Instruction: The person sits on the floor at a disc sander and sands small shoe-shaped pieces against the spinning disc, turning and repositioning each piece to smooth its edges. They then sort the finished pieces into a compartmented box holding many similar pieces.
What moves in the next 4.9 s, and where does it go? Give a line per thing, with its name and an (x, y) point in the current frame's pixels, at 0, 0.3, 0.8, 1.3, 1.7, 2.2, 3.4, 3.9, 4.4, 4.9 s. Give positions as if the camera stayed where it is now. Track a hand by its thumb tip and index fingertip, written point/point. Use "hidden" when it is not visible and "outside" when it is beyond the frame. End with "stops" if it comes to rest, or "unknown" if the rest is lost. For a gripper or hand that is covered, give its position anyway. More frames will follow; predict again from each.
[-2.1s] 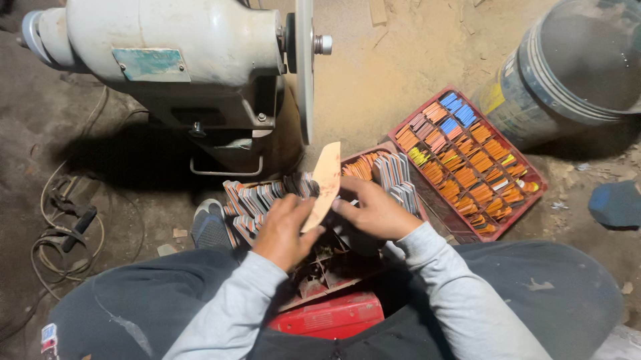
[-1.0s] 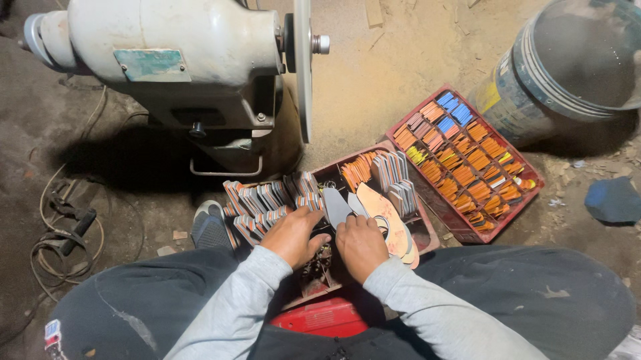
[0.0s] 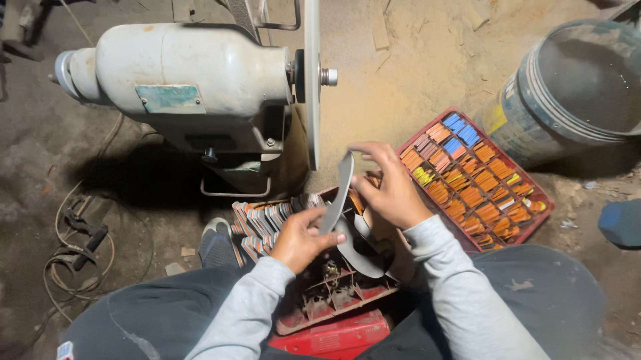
gray curved flat piece: (340, 192) (321, 164) (317, 171) (324, 181) (318, 173) (320, 205) (318, 147) (323, 204) (345, 205) (319, 153)
left hand: (344, 238)/(338, 212) (333, 205)/(328, 190) (329, 213)/(327, 198) (335, 222)/(317, 195) (325, 220)/(326, 201) (312, 239)/(296, 211) (328, 187)/(326, 174) (335, 246)/(318, 225) (342, 246)/(320, 185) (330, 191)/(328, 175)
right hand: (354, 182)/(351, 162) (337, 164)/(327, 147) (336, 173)/(321, 154) (346, 180)/(332, 165) (335, 182)/(323, 158) (350, 211)/(334, 197) (340, 158)/(324, 124) (340, 226)/(322, 195) (366, 196)/(360, 180) (339, 164)/(324, 142)

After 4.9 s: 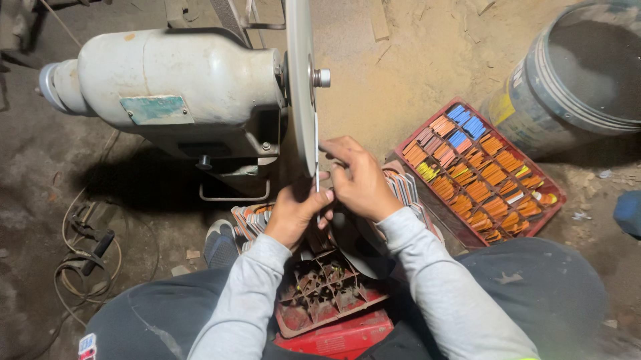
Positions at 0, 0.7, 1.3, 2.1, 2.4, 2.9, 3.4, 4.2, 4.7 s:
gray curved flat piece: (317, 155) (319, 208) (318, 174) (319, 156) (317, 170) (322, 194) (312, 216) (347, 202) (332, 197)
left hand: (330, 194)/(327, 177) (329, 250)/(311, 216) (327, 215)/(337, 198) (332, 201)/(333, 192) (330, 211)/(337, 202) (335, 238)/(328, 200) (312, 254)/(296, 216) (332, 239)/(318, 208) (339, 241)/(324, 204)
right hand: (338, 166)/(322, 144) (343, 209)/(325, 201) (332, 182)/(319, 162) (336, 171)/(320, 150) (335, 182)/(319, 162) (342, 198)/(331, 186) (343, 213)/(322, 205) (355, 213)/(368, 207) (341, 209)/(354, 196)

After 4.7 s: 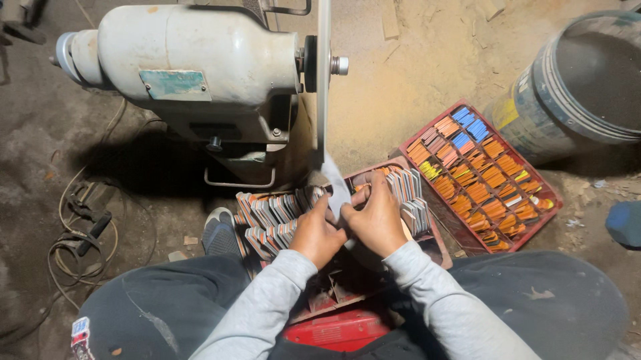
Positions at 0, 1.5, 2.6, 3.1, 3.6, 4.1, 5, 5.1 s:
gray curved flat piece: (338, 188) (334, 187) (338, 210) (347, 222) (389, 223) (382, 221) (385, 230) (386, 233)
stack of gray and orange curved pieces: (396, 253) (396, 253) (396, 253) (396, 253) (396, 253) (385, 238) (387, 244) (388, 249)
left hand: (342, 232)/(327, 195) (323, 226)/(313, 200) (318, 246)/(311, 218) (335, 240)/(336, 236) (353, 259)/(358, 244) (352, 257)/(354, 252) (346, 266)/(355, 253) (348, 267)/(356, 251)
right hand: (346, 200)/(360, 188) (345, 196)/(336, 178) (367, 218)/(344, 197) (373, 225)/(367, 206) (414, 237)/(426, 216) (390, 247)/(402, 234) (393, 253)/(417, 238) (393, 254)/(415, 240)

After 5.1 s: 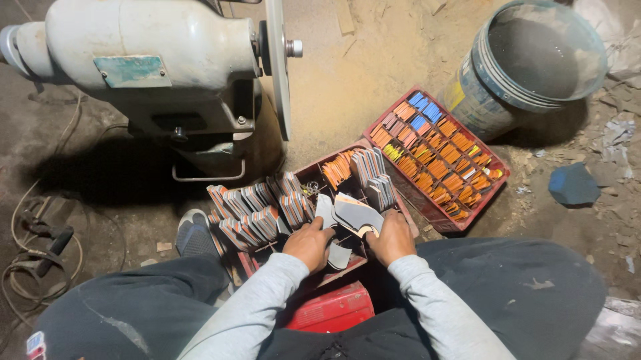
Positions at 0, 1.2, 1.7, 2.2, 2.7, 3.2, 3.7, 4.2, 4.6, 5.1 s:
stack of gray and orange curved pieces: (358, 219) (311, 230) (321, 239) (315, 235) (314, 224) (393, 205) (399, 215) (391, 206) (382, 195) (382, 195)
gray curved flat piece: (327, 223) (327, 223) (327, 223) (327, 223) (327, 223) (327, 223) (327, 223) (327, 223) (323, 213) (316, 163)
left hand: (325, 251)/(332, 234) (289, 198)/(288, 192) (310, 203)/(314, 197) (286, 192)/(298, 188) (275, 191)/(283, 187) (340, 206)/(327, 186) (339, 205)/(336, 202) (309, 203)/(303, 195) (303, 209)/(296, 198) (321, 215)/(311, 189)
right hand: (366, 233)/(386, 218) (302, 260)/(314, 248) (308, 274)/(306, 238) (318, 252)/(314, 238) (333, 233)/(328, 214) (383, 216)/(399, 202) (388, 224)/(402, 211) (350, 232)/(366, 215) (329, 246)/(330, 229) (323, 199)/(323, 169)

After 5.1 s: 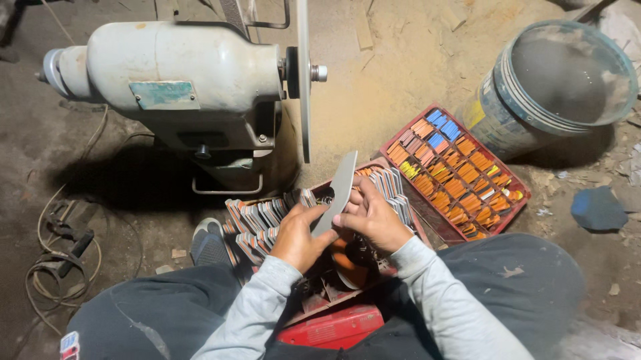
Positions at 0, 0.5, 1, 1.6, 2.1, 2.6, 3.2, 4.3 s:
gray curved flat piece: (339, 192) (313, 141) (311, 166) (322, 165) (311, 147) (311, 210) (312, 142) (323, 189)
left hand: (336, 233)/(328, 207) (320, 186)/(318, 177) (317, 210)/(319, 200) (327, 211)/(327, 197) (317, 188)/(318, 188) (320, 248)/(313, 230) (319, 188)/(318, 181) (317, 233)/(305, 205)
right hand: (339, 218)/(341, 187) (330, 156)/(317, 126) (323, 181)/(311, 150) (337, 180)/(321, 154) (323, 165)/(308, 130) (329, 211)/(312, 201) (327, 155)/(311, 122) (342, 200)/(325, 181)

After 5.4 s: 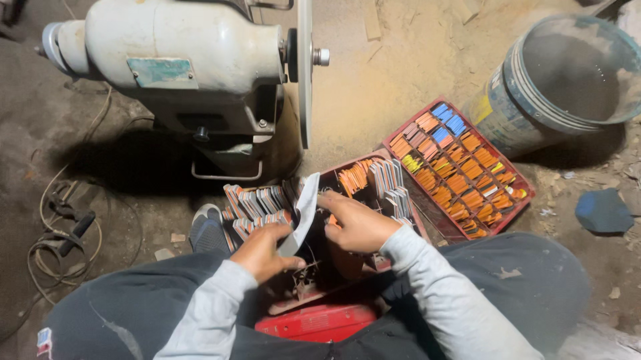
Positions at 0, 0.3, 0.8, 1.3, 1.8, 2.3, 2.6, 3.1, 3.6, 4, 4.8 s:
gray curved flat piece: (304, 213) (324, 204) (326, 166) (310, 137) (306, 193) (316, 136) (311, 129) (309, 180) (312, 148) (310, 174) (311, 159)
left hand: (304, 267)/(295, 238) (346, 264)/(327, 237) (330, 211)/(319, 179) (318, 177)/(319, 167) (320, 229)/(307, 208) (325, 179)/(325, 172) (319, 172)/(324, 165) (311, 216)/(289, 195) (319, 189)/(325, 179) (313, 214)/(321, 200) (316, 201)/(319, 184)
right hand: (328, 229)/(308, 200) (338, 219)/(325, 179) (350, 143)/(336, 156) (331, 146)/(314, 124) (332, 191)/(317, 185) (336, 136)/(320, 118) (334, 135)/(314, 110) (334, 182)/(326, 179) (329, 152)/(315, 135) (326, 179)/(314, 162) (331, 157)/(317, 143)

